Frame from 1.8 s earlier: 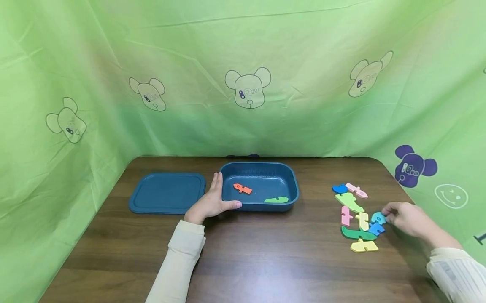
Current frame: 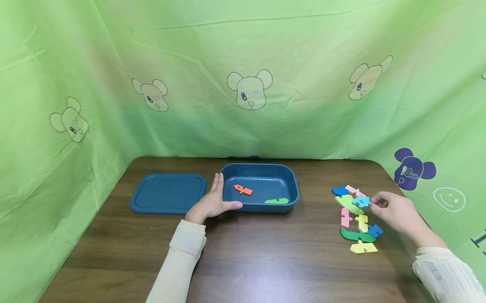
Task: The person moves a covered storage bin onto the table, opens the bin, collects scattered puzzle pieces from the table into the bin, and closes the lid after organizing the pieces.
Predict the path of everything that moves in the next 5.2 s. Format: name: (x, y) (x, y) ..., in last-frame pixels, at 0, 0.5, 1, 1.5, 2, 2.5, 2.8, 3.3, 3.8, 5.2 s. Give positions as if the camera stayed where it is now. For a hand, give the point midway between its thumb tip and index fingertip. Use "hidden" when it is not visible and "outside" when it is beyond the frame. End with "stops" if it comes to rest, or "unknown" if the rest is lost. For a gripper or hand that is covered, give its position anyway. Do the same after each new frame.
turquoise puzzle piece: (361, 202) (337, 190) (316, 184) (305, 182) (294, 181) (285, 180) (283, 179) (280, 177) (280, 178) (276, 193)
right hand: (382, 206) (358, 193) (338, 186) (327, 183) (317, 182) (307, 180) (304, 179) (301, 178) (300, 178) (344, 182)

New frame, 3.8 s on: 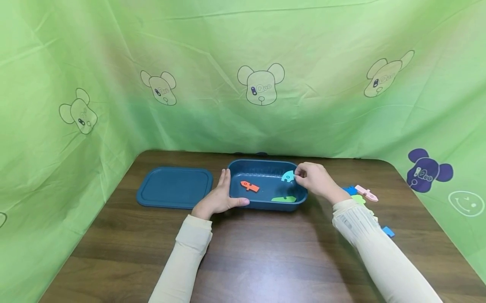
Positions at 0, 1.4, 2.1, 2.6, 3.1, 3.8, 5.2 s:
turquoise puzzle piece: (289, 176) (284, 191) stops
light pink puzzle piece: (366, 194) hidden (367, 193) (366, 193) (367, 186) (346, 173) (306, 165)
right hand: (310, 176) (355, 182) (389, 197) (388, 200) (388, 193) (366, 181) (326, 170)

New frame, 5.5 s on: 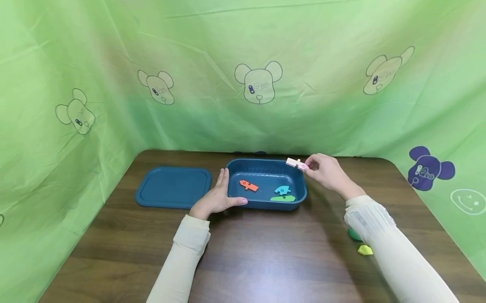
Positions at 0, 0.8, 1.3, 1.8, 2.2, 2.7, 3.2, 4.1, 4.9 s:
light pink puzzle piece: (297, 164) (289, 165) (285, 164) (285, 165) (283, 172) (284, 183) stops
right hand: (318, 168) (309, 169) (305, 167) (304, 168) (303, 168) (323, 166) (365, 180) (405, 231) (411, 243)

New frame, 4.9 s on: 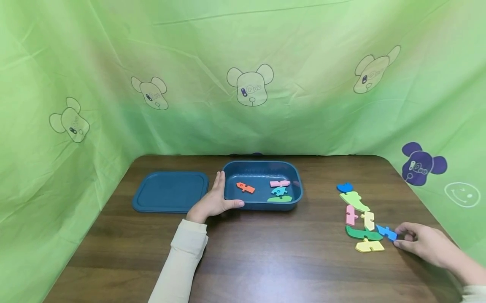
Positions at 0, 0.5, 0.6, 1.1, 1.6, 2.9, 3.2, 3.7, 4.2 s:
long blue puzzle piece: (387, 232) (386, 232) (386, 232) (391, 216) (370, 199) (323, 175) (314, 171) (299, 166) (291, 165)
right hand: (407, 238) (404, 240) (405, 239) (411, 221) (392, 204) (341, 179) (332, 174) (317, 169) (309, 167)

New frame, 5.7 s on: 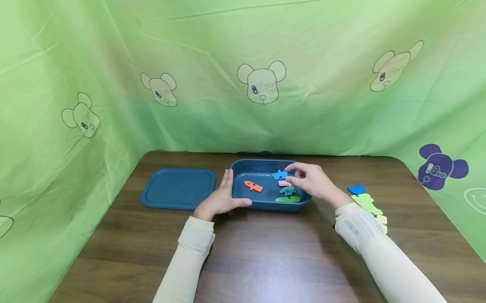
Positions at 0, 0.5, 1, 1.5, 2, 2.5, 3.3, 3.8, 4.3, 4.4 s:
long blue puzzle piece: (280, 175) (274, 181) (269, 184) (263, 185) (259, 199) stops
right hand: (299, 175) (292, 182) (287, 184) (282, 186) (276, 185) (304, 179) (386, 203) (401, 233) (407, 231) (409, 232)

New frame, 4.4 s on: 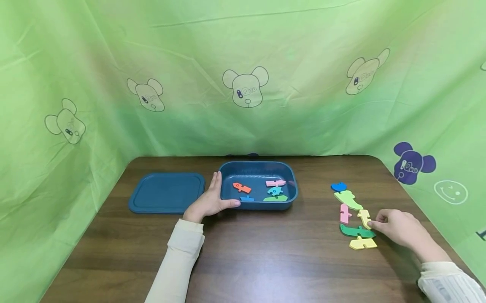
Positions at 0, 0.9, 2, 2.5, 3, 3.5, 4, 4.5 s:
pale yellow puzzle piece: (364, 218) (378, 218) (341, 186) (313, 174) (296, 171) (283, 168) (272, 169) (263, 176)
right hand: (386, 223) (398, 220) (361, 191) (332, 179) (315, 174) (302, 171) (290, 172) (281, 179)

